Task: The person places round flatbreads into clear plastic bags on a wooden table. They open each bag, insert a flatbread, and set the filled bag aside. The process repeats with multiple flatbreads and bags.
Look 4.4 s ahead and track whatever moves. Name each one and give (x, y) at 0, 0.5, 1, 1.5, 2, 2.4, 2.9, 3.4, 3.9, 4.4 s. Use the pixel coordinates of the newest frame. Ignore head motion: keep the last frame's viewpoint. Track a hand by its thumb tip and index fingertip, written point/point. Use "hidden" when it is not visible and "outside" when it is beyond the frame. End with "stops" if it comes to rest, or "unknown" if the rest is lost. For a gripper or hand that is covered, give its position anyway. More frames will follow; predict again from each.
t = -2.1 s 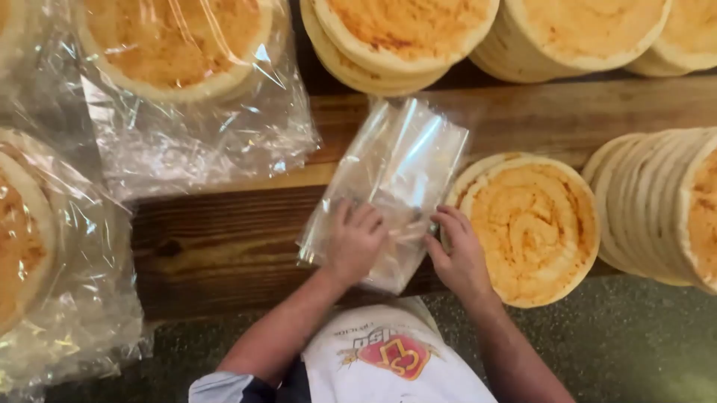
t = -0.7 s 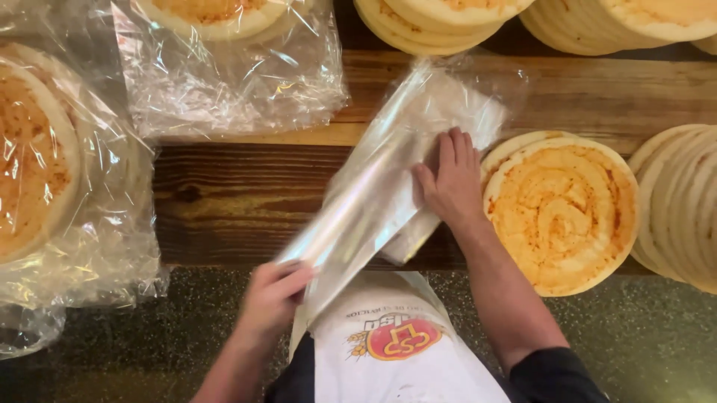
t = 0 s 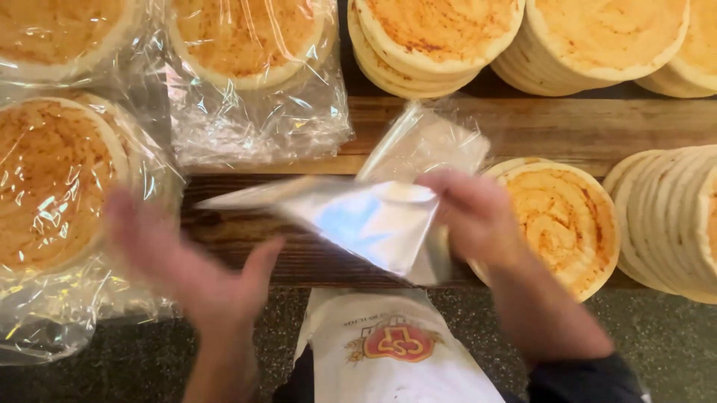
bundle of clear plastic bags: (353, 218) (415, 185) (376, 168) (401, 186) (400, 189) (400, 188) (423, 181) (406, 188) stops
left hand: (281, 236)/(138, 202) (370, 199)/(371, 196) (409, 204)/(409, 203) (423, 219)/(416, 220) (406, 211)/(410, 209) (415, 214)/(406, 214) (400, 182)/(410, 178) (357, 194)/(358, 190) (408, 216)/(408, 211) (408, 197)/(406, 193)
right hand: (424, 201)/(417, 193) (465, 131)/(468, 135) (457, 201)/(440, 203) (451, 220)/(446, 216) (430, 234)/(441, 216) (422, 235)/(432, 219) (457, 227)/(518, 197) (403, 287)/(396, 260) (441, 250)/(447, 242) (402, 201)/(408, 213)

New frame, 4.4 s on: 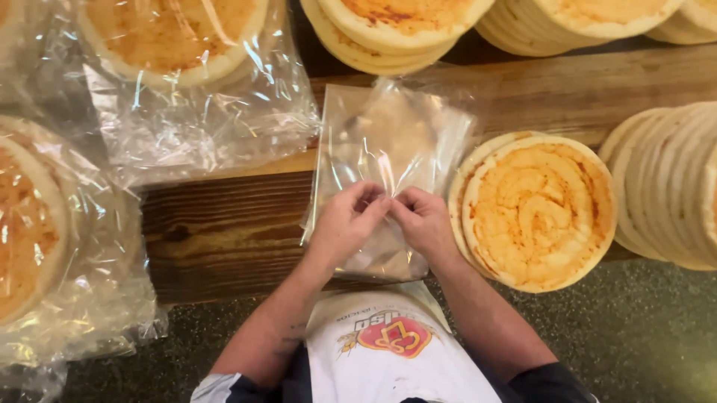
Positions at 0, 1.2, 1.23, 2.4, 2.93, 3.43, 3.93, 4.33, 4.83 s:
round flatbread with sauce: (539, 213) (539, 213) (539, 213) (539, 213) (539, 213) (539, 213) (539, 213) (539, 217) (492, 285)
clear plastic bag: (379, 185) (343, 205) (339, 211) (248, 257) (216, 306) (342, 228) (386, 184) (392, 161) (408, 158)
left hand: (387, 200)/(386, 192) (258, 190)/(251, 194) (259, 192)/(251, 194) (288, 256)/(281, 248) (253, 335)/(255, 314) (231, 226)/(218, 222) (307, 235)/(310, 219) (362, 232)/(359, 206) (376, 165)/(379, 177)
right hand: (383, 200)/(391, 212) (361, 191)/(364, 192) (345, 204)/(343, 197) (344, 252)/(352, 251) (321, 280)/(310, 281) (431, 233)/(441, 229) (460, 214)/(457, 205) (544, 174)/(566, 135) (579, 284)/(579, 253)

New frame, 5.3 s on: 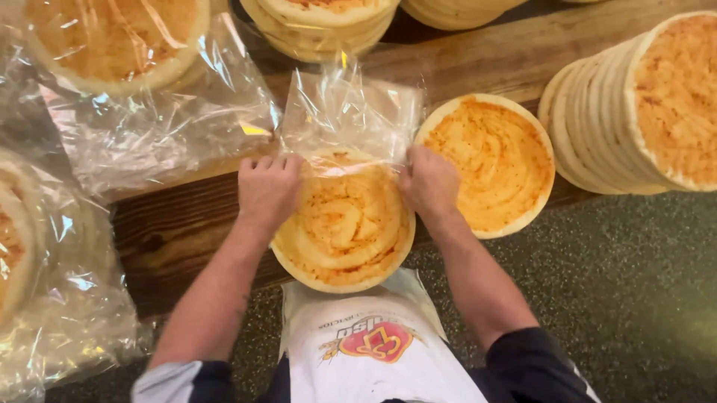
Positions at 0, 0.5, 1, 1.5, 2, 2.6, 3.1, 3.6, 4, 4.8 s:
round flatbread with sauce: (343, 219) (333, 205) (309, 198) outside (116, 26) stops
clear plastic bag: (350, 123) (333, 183) (312, 149) outside (145, 76) stops
clear plastic bag: hidden hidden hidden hidden hidden (340, 168) (331, 168) (272, 186) (221, 209) (140, 184)
left hand: (293, 178)/(294, 170) (277, 287)/(274, 289) outside outside (202, 186)/(188, 164) (366, 190)/(361, 190) (365, 187)/(358, 191) (233, 171)/(234, 171) (138, 156)/(123, 154) (182, 217)/(183, 212)
right hand: (396, 171)/(416, 152) (410, 270)/(420, 273) outside outside (322, 144)/(320, 116) (414, 209)/(413, 201) (402, 213)/(399, 204) (277, 194)/(263, 186) (269, 195)/(288, 183) (286, 169)/(300, 164)

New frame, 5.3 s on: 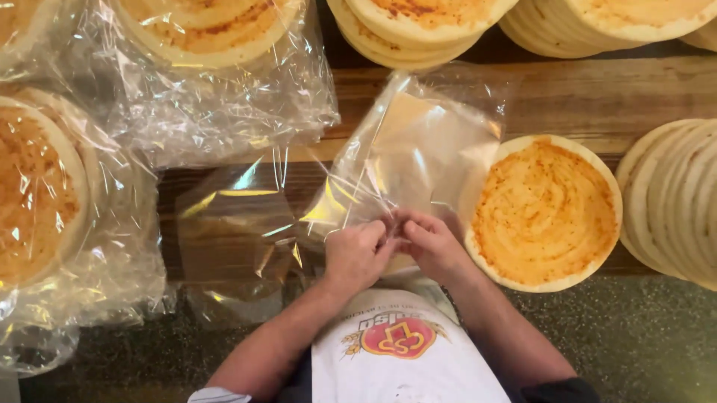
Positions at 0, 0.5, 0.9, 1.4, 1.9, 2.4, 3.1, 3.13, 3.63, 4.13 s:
round flatbread with sauce: (541, 214) (541, 214) (541, 214) (541, 214) (541, 214) (528, 219) (552, 256) (514, 251) (383, 235) (383, 235)
clear plastic bag: (286, 229) (337, 248) (360, 226) (371, 215) (416, 154) (415, 174) (410, 157) (406, 153) (405, 130) (397, 160)
left hand: (396, 241)/(378, 244) (382, 238)/(375, 244) (325, 192)/(316, 199) (296, 171)/(304, 164) (370, 209)/(377, 204) (409, 217)/(416, 215) (386, 164)/(396, 159) (381, 162)/(392, 158) (349, 183)/(354, 172) (315, 254)/(311, 255)
right hand: (403, 223)/(389, 220) (410, 225)/(416, 233) (416, 244)/(424, 258) (471, 219)/(479, 224) (445, 212)/(464, 208) (567, 248)/(616, 251) (620, 319)/(648, 258) (582, 303)/(601, 255) (406, 166)/(417, 145) (468, 228)/(470, 229)

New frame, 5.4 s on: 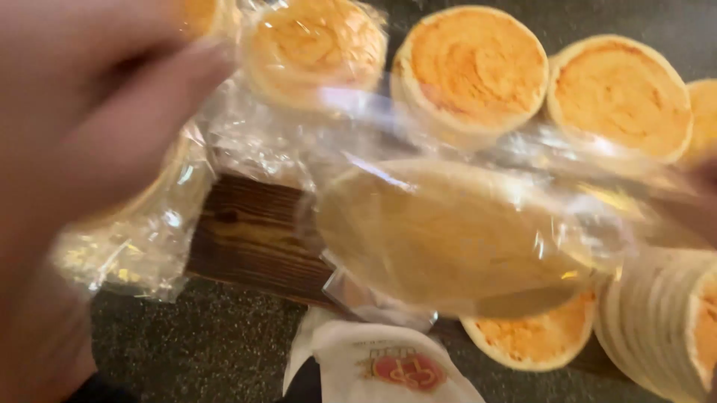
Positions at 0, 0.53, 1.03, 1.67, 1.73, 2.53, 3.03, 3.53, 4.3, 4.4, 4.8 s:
round flatbread with sauce: hidden outside (305, 59) stops
bundle of clear plastic bags: (375, 305) (375, 305) (375, 305) (416, 231) (409, 227) (417, 227) stops
clear plastic bag: hidden outside (302, 100) stops
clear plastic bag: hidden hidden hidden (415, 233) (409, 229) (414, 232) (417, 226) (412, 225) (278, 224) (200, 199) (368, 226)

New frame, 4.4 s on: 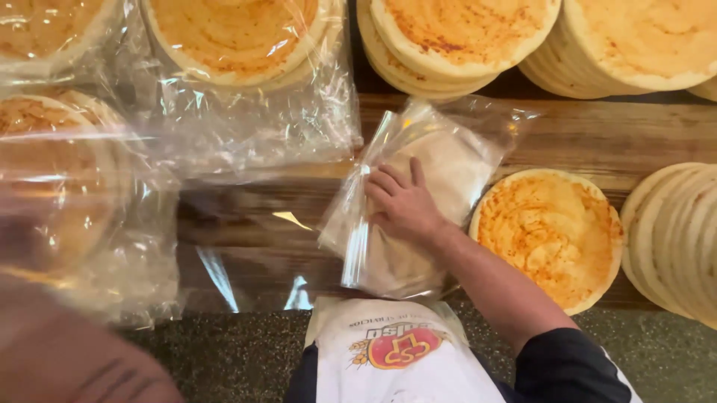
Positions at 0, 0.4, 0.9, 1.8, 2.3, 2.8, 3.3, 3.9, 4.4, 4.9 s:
round flatbread with sauce: (546, 242) (546, 242) (546, 242) (546, 242) (546, 242) (540, 246) (504, 248) (462, 251) stops
clear plastic bag: (168, 218) (362, 223) (399, 235) (429, 201) (432, 169) (446, 178) (447, 155) (465, 145) stops
left hand: (71, 204)/(51, 187) (437, 243)/(429, 237) (434, 192)/(437, 197) (374, 124)/(372, 113) (389, 209)/(393, 205) (421, 235)/(423, 233) (442, 203)/(440, 194) (434, 191)/(432, 191) (404, 178)/(397, 177) (414, 185)/(406, 183)
right hand: (372, 218)/(365, 188) (438, 231)/(436, 226) (489, 254)/(517, 235) (538, 175)/(548, 171) (490, 226)/(496, 210) (572, 210)/(590, 187) unknown

